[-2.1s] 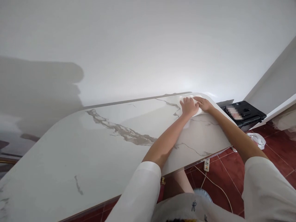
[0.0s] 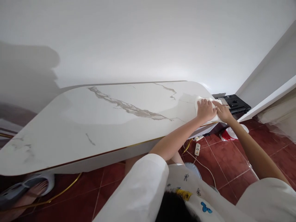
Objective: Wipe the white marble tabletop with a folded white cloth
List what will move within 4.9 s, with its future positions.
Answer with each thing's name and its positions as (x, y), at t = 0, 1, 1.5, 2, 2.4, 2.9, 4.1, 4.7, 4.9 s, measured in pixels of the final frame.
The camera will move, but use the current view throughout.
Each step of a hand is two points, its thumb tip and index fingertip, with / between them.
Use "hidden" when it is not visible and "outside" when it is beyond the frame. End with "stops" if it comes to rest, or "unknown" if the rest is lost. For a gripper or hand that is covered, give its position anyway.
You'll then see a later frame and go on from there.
folded white cloth: (210, 110) (144, 126) (75, 140) (45, 126) (59, 107) (74, 93) (77, 110) (58, 141) (71, 140)
left hand: (214, 107)/(209, 103) (141, 127)/(144, 117) (70, 143)/(77, 129) (42, 128)/(46, 121) (59, 106)/(63, 102) (71, 92)/(74, 91) (70, 112)/(78, 104) (50, 146)/(56, 132) (65, 143)/(68, 131)
right hand: (215, 105)/(210, 102) (146, 124)/(145, 114) (77, 138)/(75, 127) (54, 122)/(51, 119) (68, 101)/(67, 102) (78, 89)/(76, 88) (77, 109)/(80, 103) (58, 140)/(61, 127) (72, 138)/(72, 126)

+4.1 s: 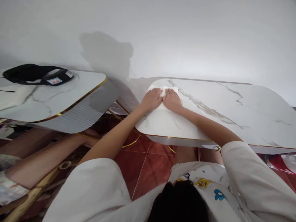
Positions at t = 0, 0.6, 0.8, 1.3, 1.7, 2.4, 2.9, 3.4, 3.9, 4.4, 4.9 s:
folded white cloth: (163, 96) (157, 116) (163, 118) (169, 101) (166, 89) (170, 81) (175, 87) (169, 99) (162, 115) (176, 113) (176, 92)
left hand: (161, 97)/(164, 92) (155, 118)/(155, 109) (161, 119)/(161, 111) (168, 101)/(168, 96) (165, 89)/(166, 85) (169, 81)/(170, 77) (174, 88)/(176, 84) (167, 101)/(169, 94) (161, 117)/(162, 107) (176, 114)/(175, 106) (176, 92)/(176, 87)
right hand: (165, 96)/(165, 91) (159, 116)/(159, 107) (166, 117)/(164, 108) (172, 99)/(169, 96) (169, 87)/(167, 87) (173, 79)/(172, 78) (178, 86)/(178, 82) (171, 99)/(171, 94) (166, 115)/(164, 106) (181, 112)/(177, 105) (179, 90)/(177, 89)

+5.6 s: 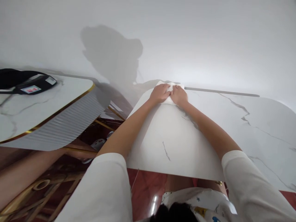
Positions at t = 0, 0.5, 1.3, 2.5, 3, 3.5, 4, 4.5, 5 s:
folded white cloth: (170, 92) (178, 91) (173, 107) (167, 139) (174, 115) (172, 100) (173, 93) (179, 94) (179, 104)
left hand: (169, 92)/(171, 87) (176, 91)/(178, 87) (170, 108)/(174, 101) (166, 143)/(166, 129) (172, 117)/(174, 110) (170, 100)/(173, 96) (172, 92)/(174, 90) (177, 94)/(180, 90) (177, 106)/(181, 100)
right hand: (173, 90)/(172, 89) (180, 90)/(180, 87) (175, 107)/(176, 101) (172, 142)/(170, 128) (178, 115)/(175, 110) (175, 98)/(172, 97) (177, 90)/(174, 90) (182, 93)/(181, 91) (181, 104)/(182, 99)

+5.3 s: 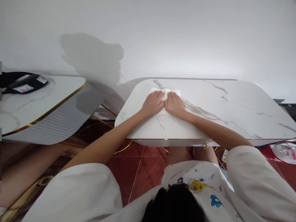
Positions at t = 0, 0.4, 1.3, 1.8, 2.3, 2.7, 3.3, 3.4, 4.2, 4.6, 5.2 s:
folded white cloth: (165, 99) (159, 109) (170, 117) (170, 96) (165, 85) (169, 81) (175, 85) (175, 88) (168, 113) (171, 120) (179, 103)
left hand: (162, 101)/(166, 94) (157, 110)/(159, 102) (169, 120)/(168, 110) (169, 97)/(170, 91) (165, 85)/(165, 81) (168, 82)/(169, 78) (174, 87)/(175, 82) (174, 89)/(176, 84) (167, 114)/(167, 105) (169, 123)/(168, 112) (178, 104)/(179, 98)
right hand: (166, 99)/(167, 93) (160, 108)/(162, 100) (173, 118)/(171, 109) (172, 95)/(171, 93) (167, 83)/(166, 81) (171, 80)/(170, 78) (177, 86)/(177, 81) (177, 88)/(177, 83) (170, 113)/(172, 104) (173, 122)/(173, 111) (181, 102)/(180, 96)

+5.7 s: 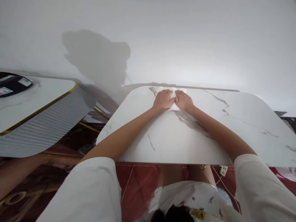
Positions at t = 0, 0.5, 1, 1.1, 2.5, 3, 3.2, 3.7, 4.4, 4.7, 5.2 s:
folded white cloth: (174, 97) (174, 91) (181, 91) (182, 91) (176, 138) (184, 117) (183, 107) (178, 94) (183, 90) (186, 91) (186, 102)
left hand: (172, 98)/(174, 94) (173, 91)/(174, 88) (179, 90)/(181, 88) (180, 92)/(182, 88) (174, 141)/(174, 127) (182, 118)/(184, 112) (182, 109)/(184, 103) (177, 94)/(178, 91) (182, 89)/(182, 88) (184, 91)/(186, 88) (183, 102)/(186, 99)
right hand: (176, 97)/(175, 92) (176, 90)/(176, 86) (182, 90)/(184, 86) (183, 91)/(185, 87) (179, 140)/(179, 126) (187, 117)/(186, 110) (186, 108)/(185, 102) (181, 93)/(179, 90) (186, 88)/(185, 86) (189, 90)/(188, 87) (188, 102)/(188, 96)

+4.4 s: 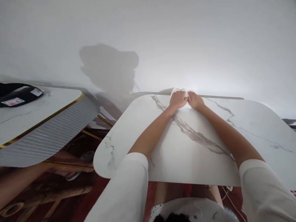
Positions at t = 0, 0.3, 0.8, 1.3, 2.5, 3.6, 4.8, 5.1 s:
folded white cloth: (186, 97) (188, 99) (189, 111) (183, 132) (188, 120) (193, 98) (191, 128) (189, 144)
left hand: (185, 97)/(185, 96) (187, 99)/(189, 96) (186, 111)/(189, 107) (180, 134)/(183, 125) (185, 119)/(186, 114) (192, 96)/(192, 95) (188, 127)/(189, 120) (186, 143)/(186, 131)
right hand: (189, 96)/(187, 94) (191, 98)/(191, 94) (191, 110)/(191, 104) (185, 133)/(187, 122) (191, 118)/(189, 119) (197, 97)/(194, 96) (194, 128)/(193, 120) (192, 142)/(192, 131)

